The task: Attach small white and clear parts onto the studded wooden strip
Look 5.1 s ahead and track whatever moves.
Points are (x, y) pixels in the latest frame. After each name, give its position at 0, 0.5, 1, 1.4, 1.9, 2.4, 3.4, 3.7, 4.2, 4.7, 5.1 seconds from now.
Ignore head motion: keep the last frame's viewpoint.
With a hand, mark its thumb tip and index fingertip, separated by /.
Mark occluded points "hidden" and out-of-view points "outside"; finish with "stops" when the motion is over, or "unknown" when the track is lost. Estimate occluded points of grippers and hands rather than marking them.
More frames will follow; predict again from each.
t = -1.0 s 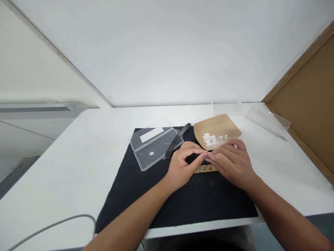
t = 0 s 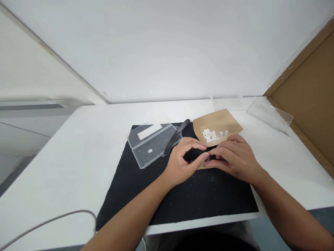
dark nail file: (176, 135) (176, 135) (176, 135) (176, 135) (176, 135) (176, 135) (181, 133) (183, 133) stops
left hand: (206, 153)/(206, 150) (199, 154)/(202, 149) (201, 160)/(204, 153) (196, 154)/(194, 140) (194, 149)/(190, 139) (183, 136)/(177, 132) (181, 138)/(178, 136) (181, 137)/(180, 132) (181, 136)/(183, 132) stops
right hand: (208, 160)/(212, 156) (203, 171)/(211, 163) (203, 168)/(210, 162) (202, 167)/(212, 163) (204, 166)/(211, 166) (239, 138)/(244, 141) (237, 156)/(235, 158) (238, 160)/(233, 157) (239, 158)/(233, 156) (239, 151)/(234, 148) (235, 148)/(240, 149)

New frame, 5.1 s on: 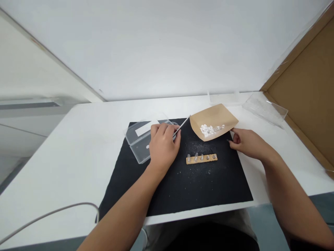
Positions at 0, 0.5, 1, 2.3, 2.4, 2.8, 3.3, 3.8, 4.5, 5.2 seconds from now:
dark nail file: (178, 129) (180, 130) (179, 130) (181, 131) (181, 131) (182, 131) (190, 130) (203, 140) (198, 142) (185, 144)
small clear nail tip: hidden hidden hidden hidden hidden hidden hidden (221, 129) (216, 127) (207, 135)
left hand: (179, 130)/(180, 130) (180, 131)/(180, 131) (180, 131)/(179, 130) (182, 132)/(182, 132) (182, 132)/(182, 132) (182, 132)/(182, 132) (188, 133)/(188, 133) (202, 143)/(202, 143) (201, 143)/(200, 146) (199, 143)/(197, 148)
right hand: (231, 143)/(236, 143) (228, 140)/(229, 136) (234, 145)/(229, 142) (237, 132)/(240, 135) (238, 131)/(241, 135) (227, 141)/(230, 143) (228, 129)/(233, 134) (222, 127)/(225, 133) (216, 126)/(220, 133) (210, 131)/(216, 135)

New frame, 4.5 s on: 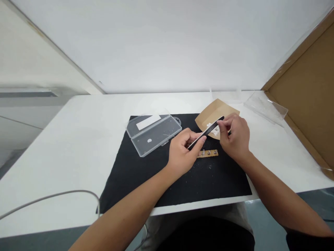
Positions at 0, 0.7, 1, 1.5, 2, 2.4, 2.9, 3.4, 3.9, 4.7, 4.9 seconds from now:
dark nail file: (205, 134) (200, 133) (201, 132) (205, 132) (206, 136) (183, 122) (175, 120) (177, 119) (178, 120) stops
small clear nail tip: (218, 122) (210, 130) (208, 130) (222, 122) (216, 125) (218, 131) (209, 151) (214, 150) (212, 152) (208, 148) (207, 148)
left hand: (204, 137)/(202, 141) (202, 137)/(200, 142) (203, 136)/(198, 142) (203, 138)/(201, 142) (206, 141)/(204, 144) (184, 126)/(184, 123) (174, 123)/(175, 118) (177, 124)/(168, 114) (178, 125)/(168, 115) stops
right hand: (219, 122)/(222, 128) (212, 126)/(218, 130) (210, 128)/(215, 132) (221, 123)/(226, 127) (217, 125)/(222, 130) (218, 132)/(224, 135) (212, 151)/(217, 156) (216, 150)/(217, 155) (212, 156)/(217, 152) (209, 149)/(210, 148) (209, 150)/(209, 149)

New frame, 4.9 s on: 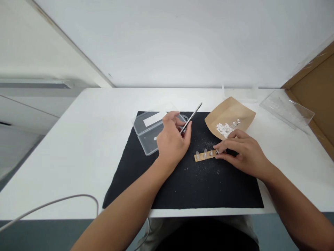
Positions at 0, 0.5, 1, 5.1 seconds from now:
right hand: (219, 154)/(219, 153) (218, 153)/(218, 152) (218, 153)/(222, 156) (308, 211)/outside

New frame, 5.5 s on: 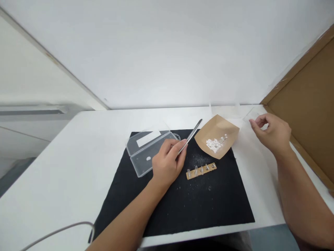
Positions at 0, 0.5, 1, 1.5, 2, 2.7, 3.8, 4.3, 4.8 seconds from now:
clear plastic box: (257, 119) (262, 121) (264, 122) (266, 123) (270, 125) stops
sprue of clear nail tips: hidden hidden hidden hidden hidden (275, 108) (205, 139) (201, 145) (199, 147)
left hand: (184, 147)/(187, 142) (186, 148)/(188, 144) (186, 148)/(188, 144) (187, 149)/(189, 145) (188, 149)/(189, 146) (189, 150)/(190, 146) (187, 150)/(191, 145) (194, 156)/(196, 153) (196, 156)/(197, 156)
right hand: (252, 121)/(257, 124) (269, 125)/(269, 125) unknown

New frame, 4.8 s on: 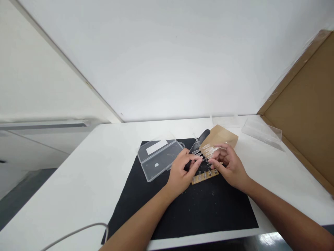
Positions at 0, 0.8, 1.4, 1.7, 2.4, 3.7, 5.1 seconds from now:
dark nail file: (197, 144) (206, 151) (204, 150) (203, 150) (210, 153) (204, 150) (201, 148)
sprue of clear nail tips: (202, 152) (205, 157) (204, 157) (202, 157) (209, 161) hidden hidden
left hand: (200, 160)/(201, 160) (204, 170)/(207, 169) (204, 167)/(206, 166) (203, 166)/(206, 165) (203, 168)/(210, 166) (206, 165)/(205, 164) (196, 160)/(198, 151)
right hand: (211, 161)/(213, 149) (210, 169)/(208, 169) (212, 167)/(207, 164) (207, 167)/(206, 165) (211, 171)/(212, 172) (229, 153)/(227, 146) (227, 150)/(228, 153)

